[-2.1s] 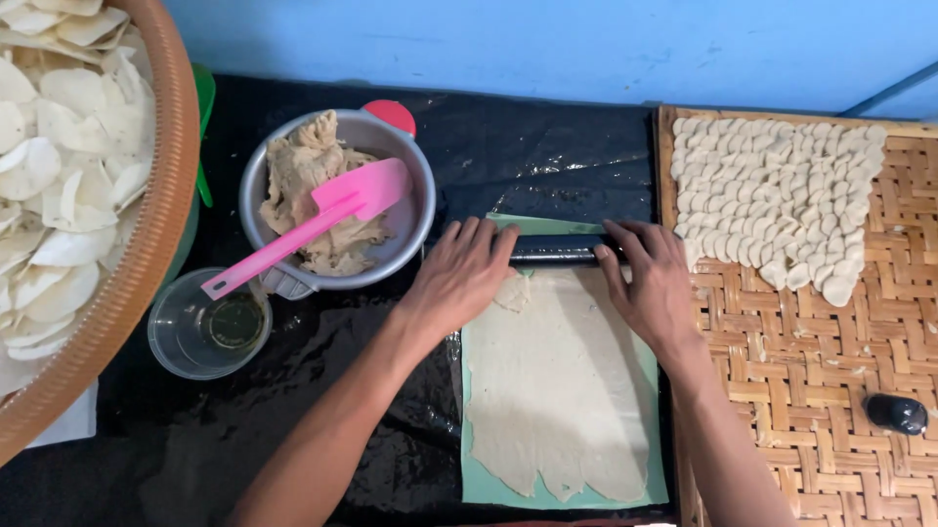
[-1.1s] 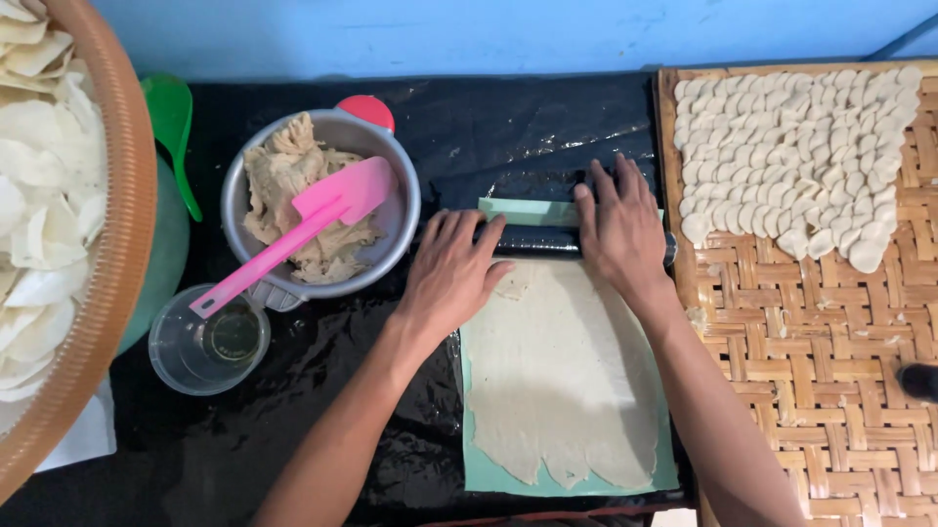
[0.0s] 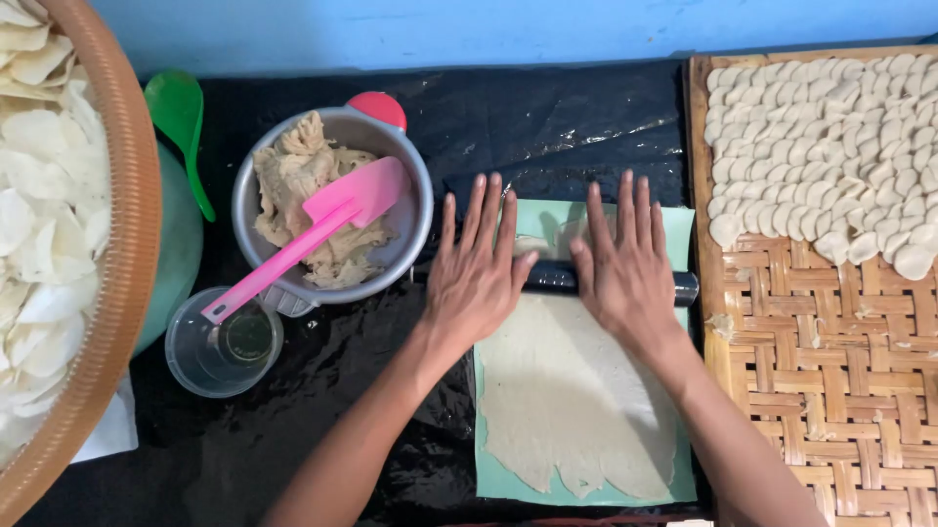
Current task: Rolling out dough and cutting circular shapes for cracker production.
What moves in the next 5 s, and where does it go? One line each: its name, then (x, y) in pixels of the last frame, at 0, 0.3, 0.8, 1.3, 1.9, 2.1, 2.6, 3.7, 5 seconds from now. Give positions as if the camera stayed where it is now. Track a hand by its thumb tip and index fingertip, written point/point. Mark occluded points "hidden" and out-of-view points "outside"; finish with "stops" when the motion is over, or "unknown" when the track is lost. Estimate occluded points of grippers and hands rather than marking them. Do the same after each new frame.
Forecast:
black rolling pin: (557, 278) (545, 316) (561, 262) (549, 296) (561, 229) (555, 252) (556, 250) (556, 212) (568, 178)
left hand: (532, 253)/(505, 196) (499, 339)/(499, 288) (532, 225)/(508, 171) (507, 318)/(497, 267) (538, 178)/(506, 121) (532, 223)/(503, 163) (521, 238)/(503, 188) (510, 244)/(504, 189) (493, 242)/(491, 190)
right hand: (575, 236)/(596, 183) (557, 335)/(587, 276) (574, 201)/(604, 149) (556, 313)/(587, 255) (586, 162)/(605, 122) (586, 194)/(605, 153) (581, 200)/(601, 160) (590, 183)/(611, 136) (660, 208)/(664, 183)

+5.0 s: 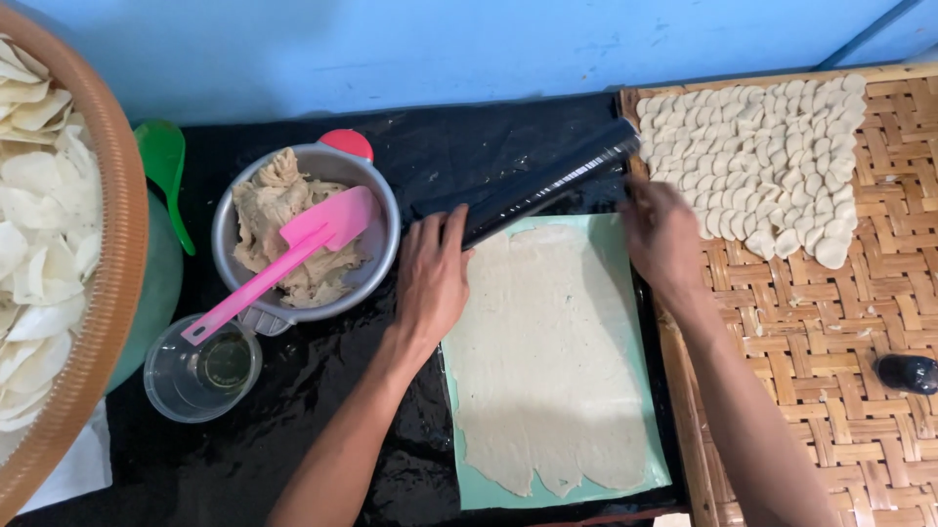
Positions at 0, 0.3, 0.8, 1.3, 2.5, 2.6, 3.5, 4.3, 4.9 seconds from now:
black rolling pin: (528, 190) (532, 220) (523, 243) (521, 232) (520, 271) (519, 283) (521, 313) stops
light green plastic mat: (550, 359) (550, 359) (550, 359) (550, 359) (550, 359) (550, 359) (550, 359) (550, 359) (553, 336)
flat sheet of dough: (545, 360) (545, 360) (545, 360) (545, 360) (545, 360) (545, 360) (545, 360) (545, 360) (547, 338)
left hand: (466, 252)/(460, 204) (447, 245)/(476, 205) (450, 298)/(474, 239) (479, 215)/(463, 177) (483, 306)/(460, 254) (484, 323)/(462, 270) (483, 356)/(468, 303) (497, 330)/(477, 279) (489, 336)/(488, 295)
right hand: (615, 215)/(616, 193) (603, 194)/(614, 164) (567, 258)/(593, 206) (564, 198)/(580, 165) (569, 274)/(587, 223) (572, 294)/(588, 242) (572, 332)/(588, 281) (570, 318)/(584, 266) (603, 202)/(604, 199)

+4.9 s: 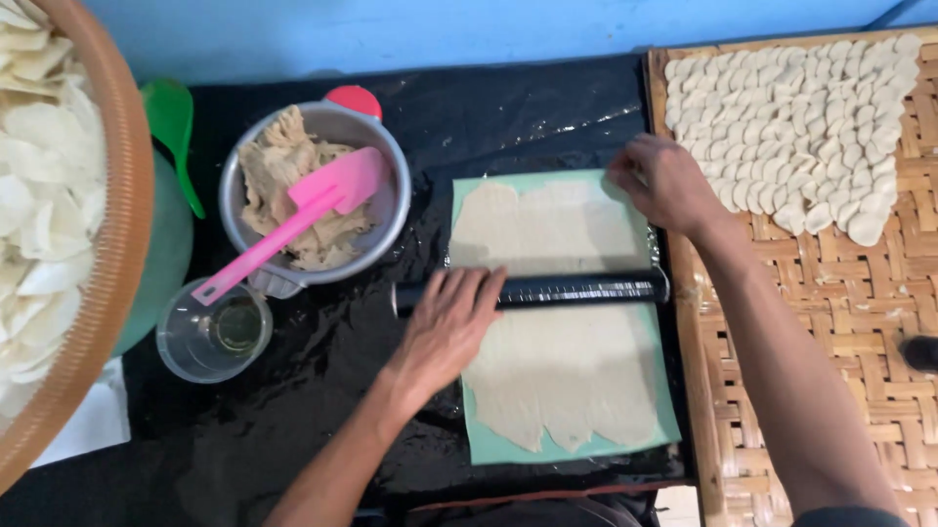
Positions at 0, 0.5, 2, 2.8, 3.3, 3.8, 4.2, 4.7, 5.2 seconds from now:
black rolling pin: (531, 291) (535, 234) (535, 365) (422, 227) (431, 189) (407, 139) stops
small black round cutter: (920, 353) (920, 353) (920, 353) (906, 347) (538, 208) (476, 202) (523, 220) (473, 235) (475, 233)
light green plastic mat: (560, 313) (568, 336) stops
flat sheet of dough: (554, 315) (564, 337) stops
left hand: (495, 313)/(496, 271) (513, 233)/(483, 190) (502, 394)/(495, 354) (432, 307)/(404, 270) (441, 266)/(395, 218) (427, 245)/(436, 190) (449, 226)/(457, 199) (451, 231)/(457, 204) (458, 230)/(460, 206)
right hand: (617, 179)/(619, 175) (581, 161)/(600, 119) (610, 399)/(622, 347) (878, 334)/outside (526, 205)/(526, 160) (474, 211)/(469, 182) (515, 231)/(545, 206) (481, 255)/(492, 216) (477, 249)/(496, 218)

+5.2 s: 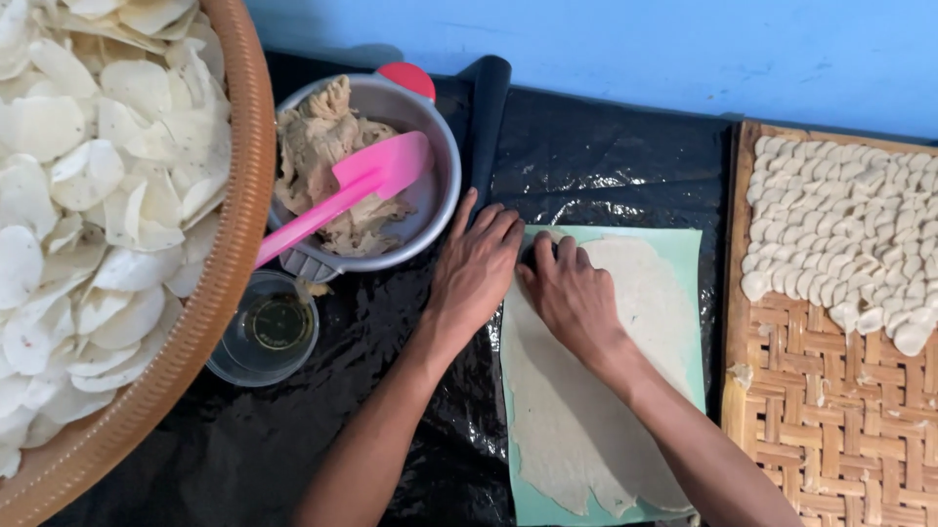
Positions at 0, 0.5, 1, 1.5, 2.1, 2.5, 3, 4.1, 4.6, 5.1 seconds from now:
small black round cutter: (533, 256) (585, 265) (578, 259) (571, 256) (625, 264) (612, 256) (616, 260) (648, 263) (540, 299) (518, 292)
right hand: (522, 268)/(546, 241) (579, 283)/(589, 238) (561, 272)/(589, 238) (554, 260)/(585, 251) (603, 272)/(637, 252) (586, 255)/(622, 258) (595, 262)/(618, 254) (624, 264)/(657, 260) (518, 312)/(545, 278) (499, 306)/(527, 280)

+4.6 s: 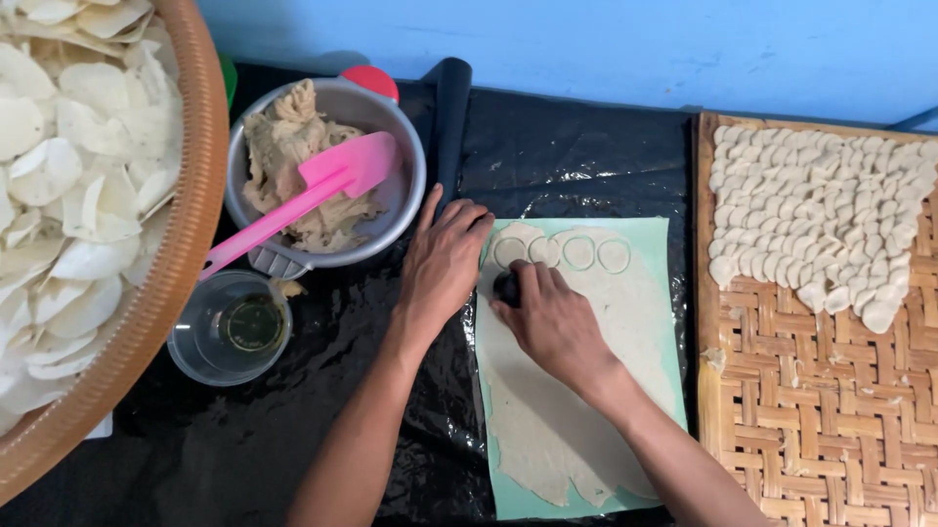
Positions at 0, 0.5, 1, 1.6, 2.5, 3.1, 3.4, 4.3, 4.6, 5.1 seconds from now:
small black round cutter: (509, 287) (491, 284) (505, 307) (495, 314) (524, 279) (552, 268) (571, 285) (559, 280) (618, 280) (594, 281)
right hand: (495, 305)/(520, 271) (476, 300)/(503, 273) (493, 323)/(518, 288) (475, 325)/(508, 296) (508, 288)/(541, 272) (538, 279)/(562, 259) (555, 300)/(582, 270) (542, 290)/(577, 268) (600, 285)/(634, 265) (576, 284)/(611, 285)

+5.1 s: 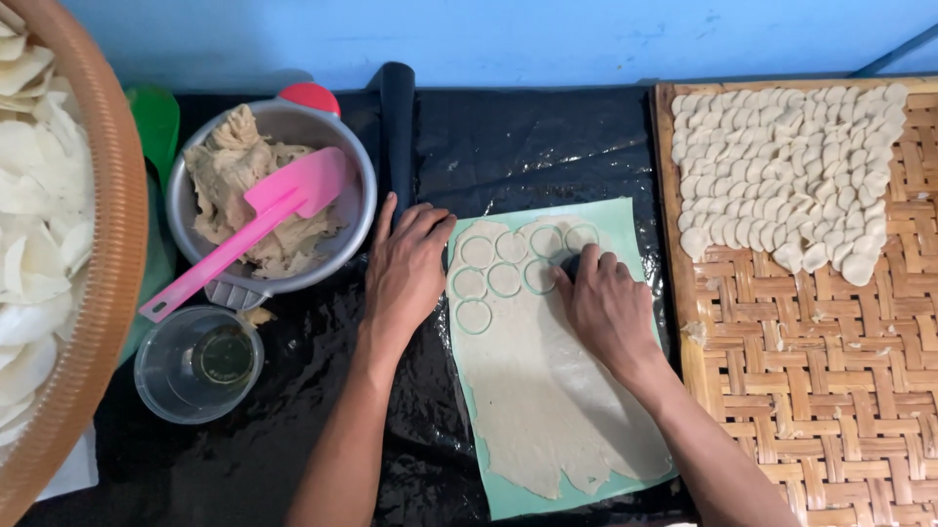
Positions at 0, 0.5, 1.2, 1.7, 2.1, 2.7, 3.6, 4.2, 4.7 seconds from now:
small black round cutter: (573, 266) (571, 272) (616, 267) (605, 266) (604, 266) (510, 312) (501, 312) (546, 308) (540, 308)
right hand: (555, 272)/(591, 269) (553, 282)/(587, 268) (600, 277)/(630, 253) (590, 271)/(625, 266) (589, 269)/(625, 262) (496, 330)/(521, 295) (487, 323)/(518, 302) (532, 321)/(558, 297) (528, 321)/(555, 299)

